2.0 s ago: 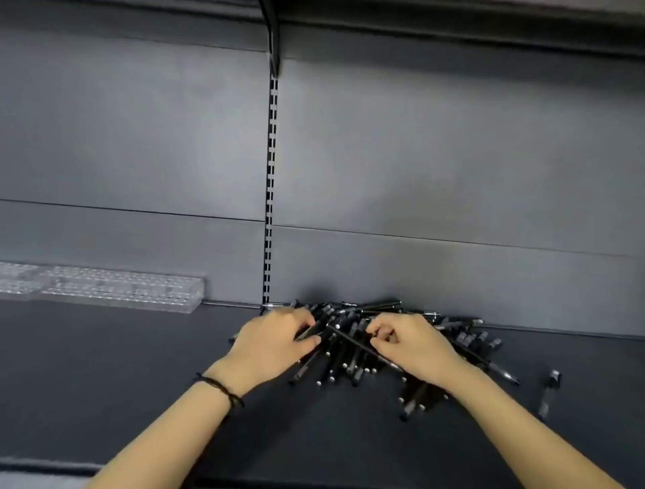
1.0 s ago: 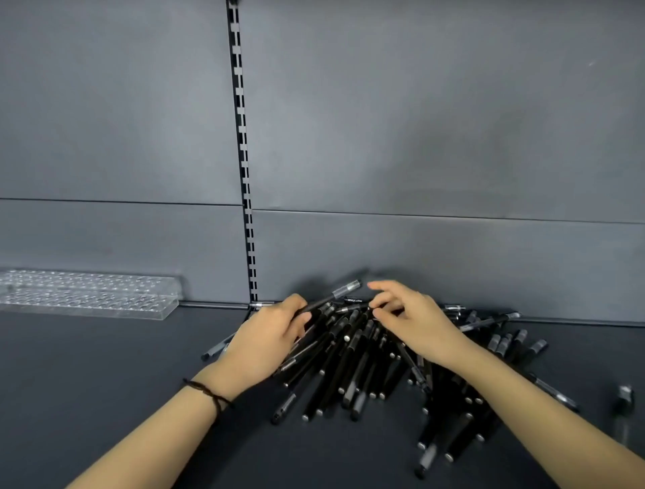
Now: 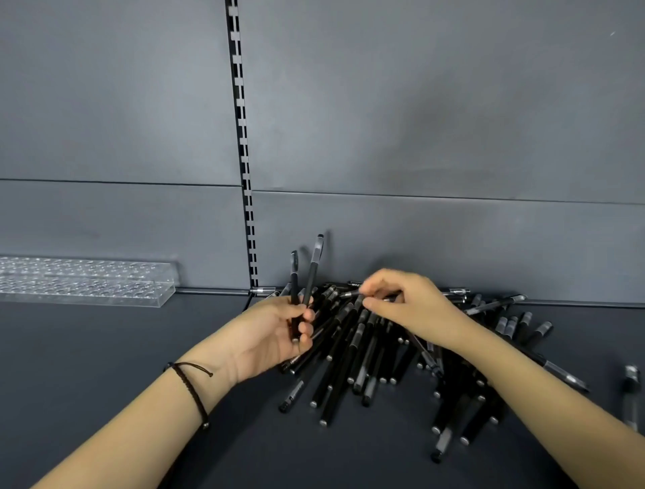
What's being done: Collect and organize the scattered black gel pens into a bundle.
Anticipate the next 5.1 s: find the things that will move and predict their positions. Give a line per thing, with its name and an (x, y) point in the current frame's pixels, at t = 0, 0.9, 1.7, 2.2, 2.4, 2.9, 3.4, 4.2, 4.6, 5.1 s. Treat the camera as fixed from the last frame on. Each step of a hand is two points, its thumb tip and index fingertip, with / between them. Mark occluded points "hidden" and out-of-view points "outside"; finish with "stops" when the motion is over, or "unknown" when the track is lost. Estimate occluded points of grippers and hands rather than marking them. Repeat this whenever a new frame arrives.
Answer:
bundle of black gel pens: (303, 292) (298, 297) (302, 298) (298, 298) (313, 301) (279, 279) (284, 294) (274, 284) (272, 293) (293, 300)
left hand: (309, 311)/(313, 304) (310, 296)/(319, 304) (313, 299)/(327, 300) (311, 297)/(325, 302) (319, 295)/(342, 299) (289, 274)/(303, 282) (297, 284)/(307, 291) (286, 269)/(295, 280) (291, 275)/(298, 293) (308, 284)/(314, 301)
right hand: (362, 302)/(358, 292) (360, 346)/(368, 330) (330, 330)/(370, 329) (342, 292)/(350, 293) (327, 272)/(332, 279) (325, 305)/(352, 324) (328, 301)/(337, 308) (328, 339)/(355, 343) (341, 338)/(355, 342) (319, 270)/(318, 277)

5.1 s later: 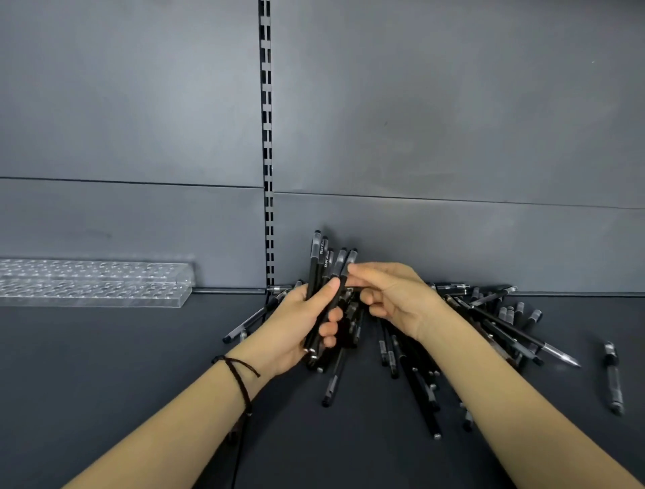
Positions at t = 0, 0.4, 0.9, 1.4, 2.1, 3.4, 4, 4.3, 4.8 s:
bundle of black gel pens: (324, 295) (281, 285) (286, 294) (232, 278) (229, 289) (223, 281) (207, 282) (214, 282) (217, 279)
left hand: (341, 280)/(345, 296) (301, 271)/(300, 285) (309, 279)/(313, 290) (254, 264)/(256, 277) (250, 274)/(251, 287) (241, 260)/(241, 276) (238, 264)/(221, 278) (244, 267)/(229, 280) (249, 267)/(229, 292)
right hand: (347, 267)/(346, 274) (332, 307)/(366, 328) (338, 284)/(341, 290) (325, 290)/(321, 296) (275, 303)/(315, 307) (273, 268)/(281, 294) (254, 323)/(293, 317) (274, 332)/(297, 319) (272, 339)/(296, 324)

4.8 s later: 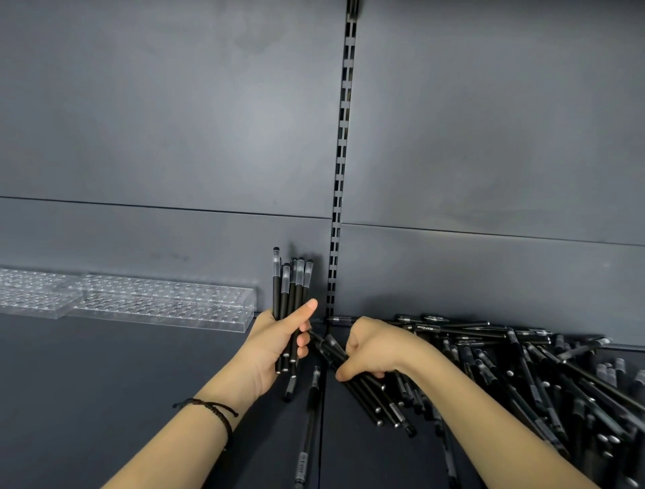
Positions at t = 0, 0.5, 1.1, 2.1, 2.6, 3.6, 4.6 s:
bundle of black gel pens: (290, 311) (313, 323) (323, 322) (343, 328) (268, 329) (292, 335) (304, 340)
left hand: (321, 300)/(302, 325) (333, 307)/(353, 325) (355, 346)/(353, 332) (386, 348)/(370, 351) (301, 326)/(301, 329) (327, 335)/(319, 348) (340, 340)/(328, 347)
right hand: (339, 376)/(366, 363) (336, 302)/(340, 311) (322, 299)/(324, 299) (393, 227)/(360, 243) (363, 386)/(363, 377) (350, 347)/(369, 341) (347, 295)/(345, 302)

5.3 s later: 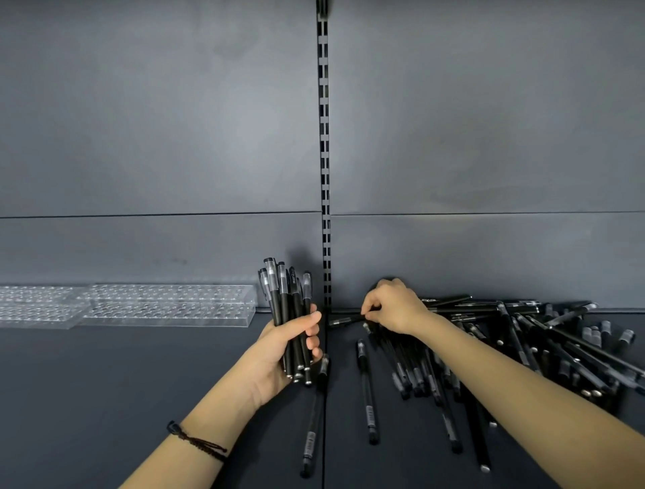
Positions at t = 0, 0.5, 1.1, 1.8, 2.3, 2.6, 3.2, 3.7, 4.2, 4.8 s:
bundle of black gel pens: (290, 321) (301, 324) (386, 311) (389, 325) (384, 326) (387, 326) (390, 328) (426, 335) (450, 341) (474, 354)
left hand: (326, 317)/(323, 311) (333, 321)/(340, 320) (419, 310)/(422, 309) (429, 327)/(413, 308) (421, 325)/(407, 309) (424, 326)/(412, 310) (428, 332)/(417, 312) (462, 339)/(468, 333) (489, 351)/(492, 345) (519, 366)/(504, 356)
right hand: (366, 311)/(362, 312) (360, 293)/(357, 284) (433, 305)/(420, 313) (462, 330)/(486, 349) (454, 329)/(498, 356) (445, 367)/(489, 363) (453, 354)/(497, 347) (462, 289)/(466, 304) (451, 288)/(448, 307) (483, 260)/(445, 251)

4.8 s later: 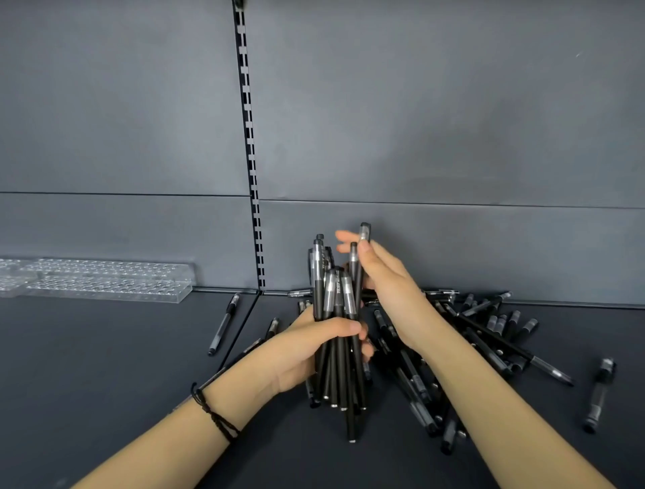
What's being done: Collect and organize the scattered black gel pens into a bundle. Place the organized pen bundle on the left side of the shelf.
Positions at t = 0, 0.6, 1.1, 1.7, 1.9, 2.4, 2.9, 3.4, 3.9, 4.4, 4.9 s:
bundle of black gel pens: (339, 325) (358, 330) (364, 336) (360, 337) (341, 317) (34, 357) outside outside outside outside outside
left hand: (370, 335)/(369, 329) (389, 355)/(389, 336) (390, 364)/(392, 350) (394, 362)/(393, 343) (385, 344)/(394, 308) (107, 379)/(152, 327) outside outside outside outside outside
right hand: (356, 240)/(332, 231) (370, 241)/(338, 247) (341, 267)/(318, 265) (342, 263)/(346, 272) (321, 243)/(328, 250) (53, 260)/(45, 255) outside outside outside outside outside

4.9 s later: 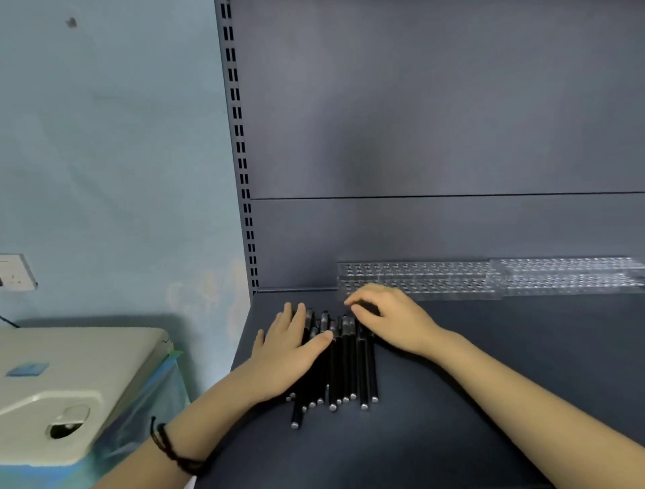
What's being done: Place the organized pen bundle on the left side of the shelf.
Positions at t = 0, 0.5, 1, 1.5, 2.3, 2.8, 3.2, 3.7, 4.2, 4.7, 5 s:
bundle of black gel pens: (335, 365) (317, 357) hidden hidden hidden hidden hidden hidden hidden hidden hidden
left hand: (330, 329)/(305, 298) (488, 334)/(457, 336) outside outside outside outside outside outside outside outside outside
right hand: (352, 305)/(343, 303) (520, 332)/(511, 322) outside outside outside outside outside outside outside outside outside

